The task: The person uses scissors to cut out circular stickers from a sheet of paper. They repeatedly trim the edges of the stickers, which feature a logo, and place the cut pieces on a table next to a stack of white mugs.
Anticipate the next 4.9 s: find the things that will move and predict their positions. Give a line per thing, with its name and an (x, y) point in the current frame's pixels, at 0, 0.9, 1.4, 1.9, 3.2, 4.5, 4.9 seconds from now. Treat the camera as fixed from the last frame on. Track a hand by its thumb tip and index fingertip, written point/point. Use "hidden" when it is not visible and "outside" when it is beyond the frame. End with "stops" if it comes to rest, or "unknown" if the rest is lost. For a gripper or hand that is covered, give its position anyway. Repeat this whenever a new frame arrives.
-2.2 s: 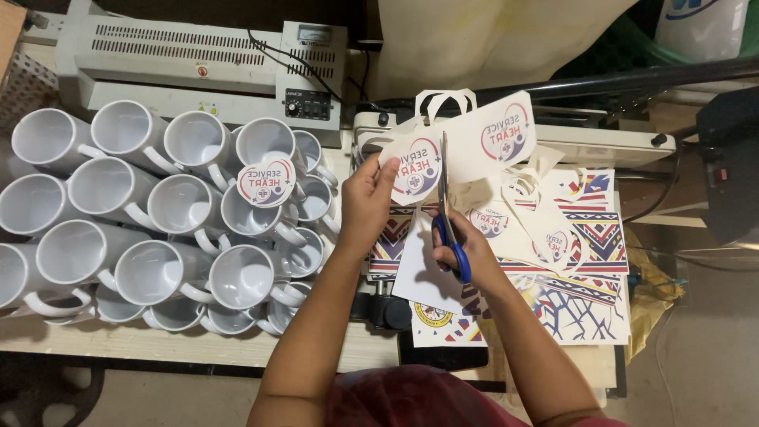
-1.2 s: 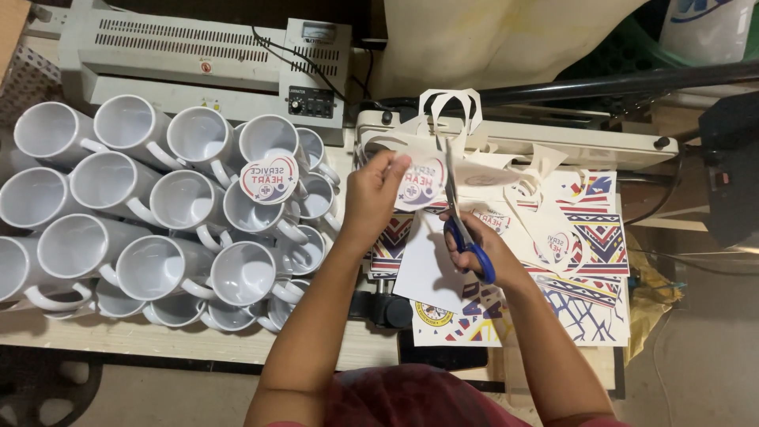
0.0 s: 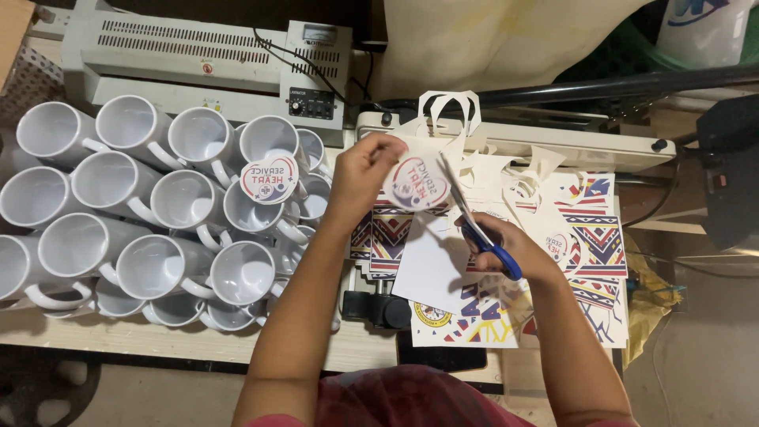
blue-handled scissors: (472, 223) (473, 216) (462, 210) (458, 207) (462, 215) stops
round heart logo sticker: (419, 183) (433, 167) (438, 171) (439, 177) (420, 172) (420, 184) (425, 184)
left hand: (400, 149)/(403, 147) (426, 176)/(431, 179) (431, 180)/(436, 184) (432, 184)/(437, 185) (406, 163)/(413, 167) (412, 167)/(412, 170) (416, 169)/(419, 172)
right hand: (479, 273)/(457, 223) (479, 261)/(459, 215) (475, 258)/(442, 217) (475, 250)/(439, 214) (460, 259)/(448, 220) (475, 269)/(448, 224) (476, 268)/(444, 222)

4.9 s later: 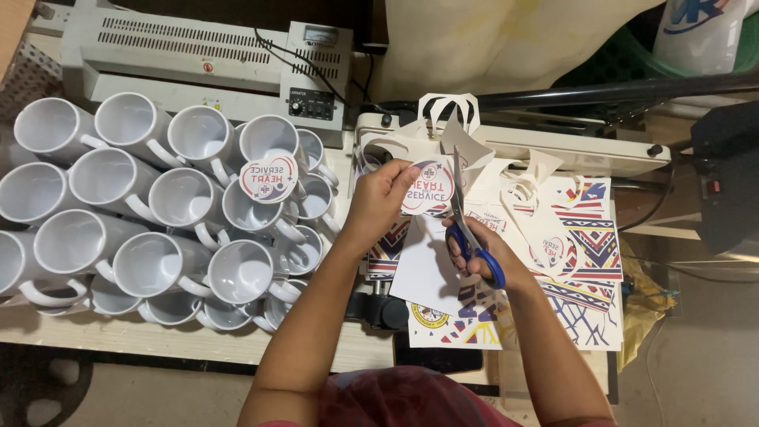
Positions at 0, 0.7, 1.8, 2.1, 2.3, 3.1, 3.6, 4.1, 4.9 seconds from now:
blue-handled scissors: (461, 221) (462, 219) (462, 217) (462, 217) (461, 217) (465, 219) (445, 174) (290, 111) (488, 161)
round heart logo sticker: (426, 186) (424, 177) (423, 175) (424, 177) (423, 179) (423, 182) (371, 187) (271, 168) (280, 170)
round heart logo sticker: (464, 166) (460, 165) (461, 161) (461, 161) (459, 162) (458, 161) (445, 160) (440, 161) (455, 159)
left hand: (417, 171)/(419, 174) (407, 166)/(410, 160) (422, 182)/(426, 173) (420, 184)/(425, 176) (417, 181)/(424, 176) (414, 183)/(416, 186) (365, 179)/(369, 167) (262, 156)/(257, 144) (391, 181)/(384, 168)
right hand: (475, 270)/(443, 225) (458, 266)/(450, 226) (460, 263)/(448, 222) (473, 262)/(449, 222) (465, 265)/(449, 224) (466, 267)/(452, 227) (425, 220)/(428, 170) (278, 148)/(288, 113) (454, 174)/(480, 152)

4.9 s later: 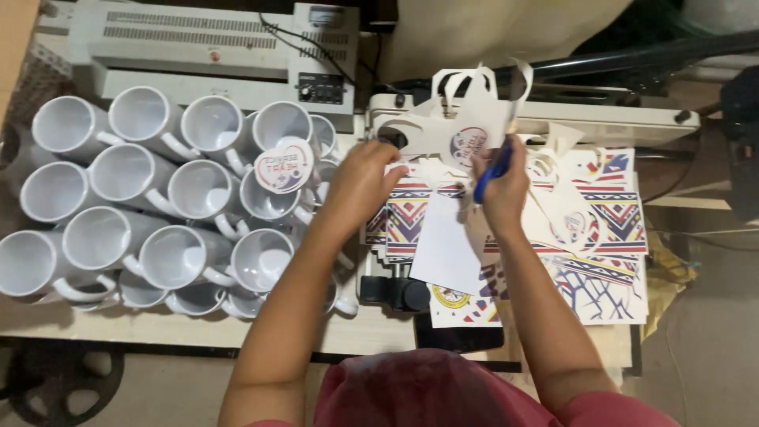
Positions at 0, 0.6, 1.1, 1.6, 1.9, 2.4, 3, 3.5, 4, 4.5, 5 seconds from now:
blue-handled scissors: (504, 145) (525, 135) (487, 139) (471, 197) (473, 184) (472, 187) (482, 192) (488, 193) (494, 200) (500, 197) (509, 181)
round heart logo sticker: (470, 145) (489, 156) (466, 145) (452, 117) (462, 123) (458, 126) (459, 141) (464, 156) (456, 165) (454, 177) (474, 135)
left hand: (403, 171)/(394, 158) (460, 158)/(441, 139) (458, 175)/(453, 158) (425, 145)/(415, 145) (434, 151)/(422, 152) (426, 148)/(419, 148) (426, 152)/(422, 146) (432, 161)/(428, 159) (424, 160)/(419, 157) (425, 170)/(416, 167) (445, 170)/(452, 166)
right hand: (469, 160)/(496, 135) (506, 155)/(536, 130) (493, 174)/(471, 133) (483, 243)/(450, 194) (484, 229)/(450, 180) (466, 225)/(452, 188) (482, 234)/(463, 192) (497, 238)/(466, 193) (498, 244)/(479, 199) (514, 244)/(488, 200) (508, 226)/(490, 186)

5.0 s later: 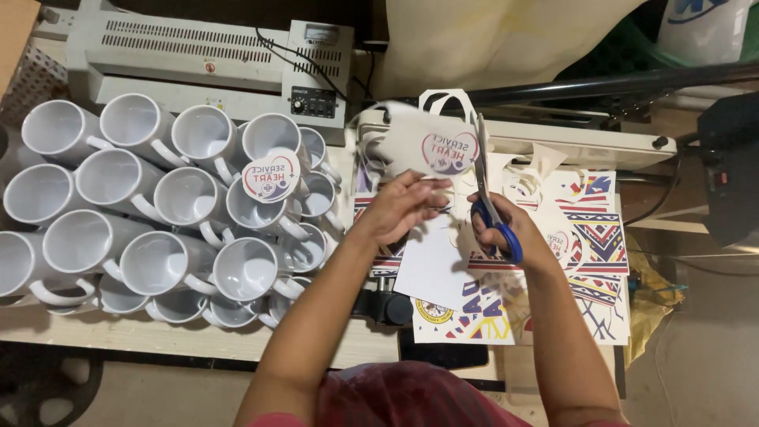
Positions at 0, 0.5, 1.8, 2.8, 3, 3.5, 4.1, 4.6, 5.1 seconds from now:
blue-handled scissors: (485, 196) (474, 199) (474, 211) (463, 209) stops
round heart logo sticker: (449, 151) (443, 154) (427, 167) (440, 179) (441, 184) (439, 186) (432, 191) (429, 181) (433, 175)
left hand: (426, 184)/(433, 181) (418, 160)/(425, 161) (407, 152)/(412, 153) (423, 163)/(422, 168) (423, 168)/(421, 172) (422, 166)/(427, 171) (422, 163)/(421, 166) (409, 147)/(414, 144) (438, 177)/(443, 173)
right hand: (483, 239)/(469, 201) (482, 241)/(456, 200) (484, 256)/(464, 213) (483, 248)/(445, 218) (484, 250)/(446, 223) (469, 252)/(456, 226) (479, 258)/(453, 216) (474, 254)/(459, 212) (478, 252)/(451, 211)

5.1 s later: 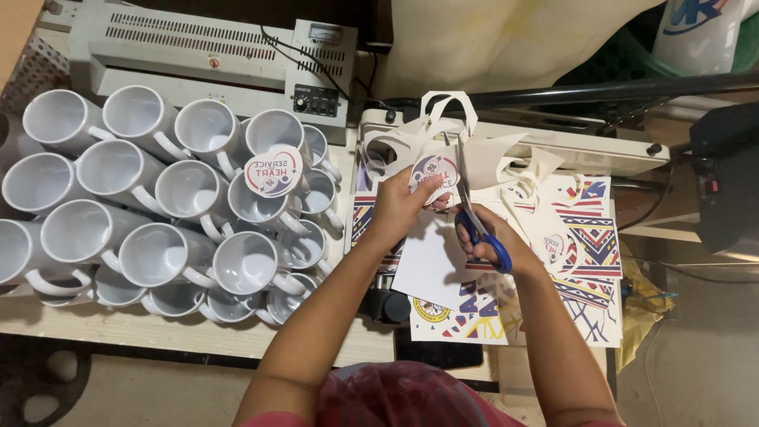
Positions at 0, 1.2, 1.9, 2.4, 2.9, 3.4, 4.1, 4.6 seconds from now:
blue-handled scissors: (467, 210) (469, 214) (464, 213) (462, 213) (452, 205) (446, 210) (415, 179) (294, 126)
round heart logo sticker: (434, 177) (428, 184) (424, 183) (423, 170) (426, 164) (416, 166) (293, 159) (290, 173)
left hand: (439, 179)/(444, 175) (435, 178)/(433, 184) (428, 179)/(429, 179) (401, 146)/(405, 151) (428, 181)/(433, 183) (414, 183)/(421, 184) (262, 167)/(255, 143) (268, 177)/(266, 157)
right hand: (477, 253)/(450, 213) (476, 257)/(457, 215) (472, 257)/(451, 218) (462, 255)/(451, 217) (462, 247)/(435, 208) (446, 249)/(433, 213) (412, 220)/(402, 183) (285, 164)/(298, 122)

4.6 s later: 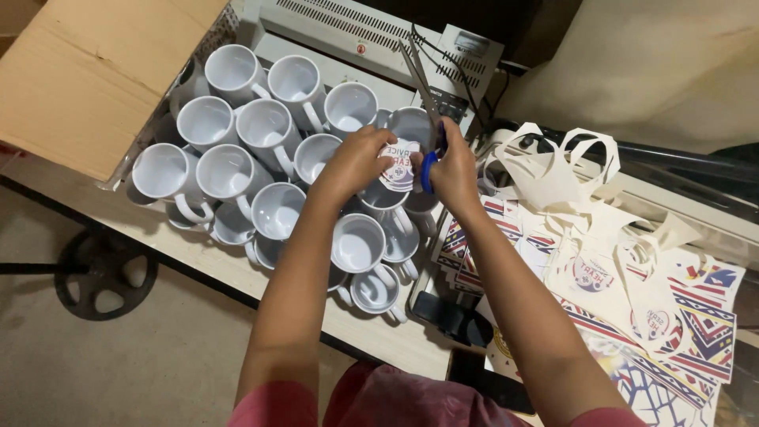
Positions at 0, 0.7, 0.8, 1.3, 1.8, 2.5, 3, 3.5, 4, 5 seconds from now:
blue-handled scissors: (433, 122) (550, 141) (602, 151) outside outside outside outside (754, 305) (745, 318) (745, 318)
stack of cut logo stickers: (400, 170) (412, 158) (403, 157) stops
bunch of white paper scraps: (550, 176) (550, 176) (550, 176) (550, 176) (550, 176) (567, 181) (619, 215) (637, 223) (648, 196) (636, 193)
paper offcut with two logos: (617, 294) (617, 294) (617, 294) (608, 281) (619, 282) (635, 287) (633, 292) (633, 292) (630, 292) (623, 290)
left hand: (390, 163)/(393, 144) (433, 190)/(442, 136) (470, 207)/(480, 157) (550, 265)/(564, 223) (576, 293)/(600, 260) (579, 245)/(573, 174) (591, 255)/(642, 205) (608, 207)/(635, 195) (631, 182)/(652, 161) (605, 184)/(631, 160)
right hand: (412, 156)/(438, 120) (463, 163)/(501, 138) (494, 177)/(536, 151) (626, 276)/(672, 265) (654, 256)/(678, 241) (629, 218)/(679, 210) (649, 236)/(663, 211) (616, 340)/(616, 304) (607, 324)/(643, 262) (592, 302)/(608, 263)

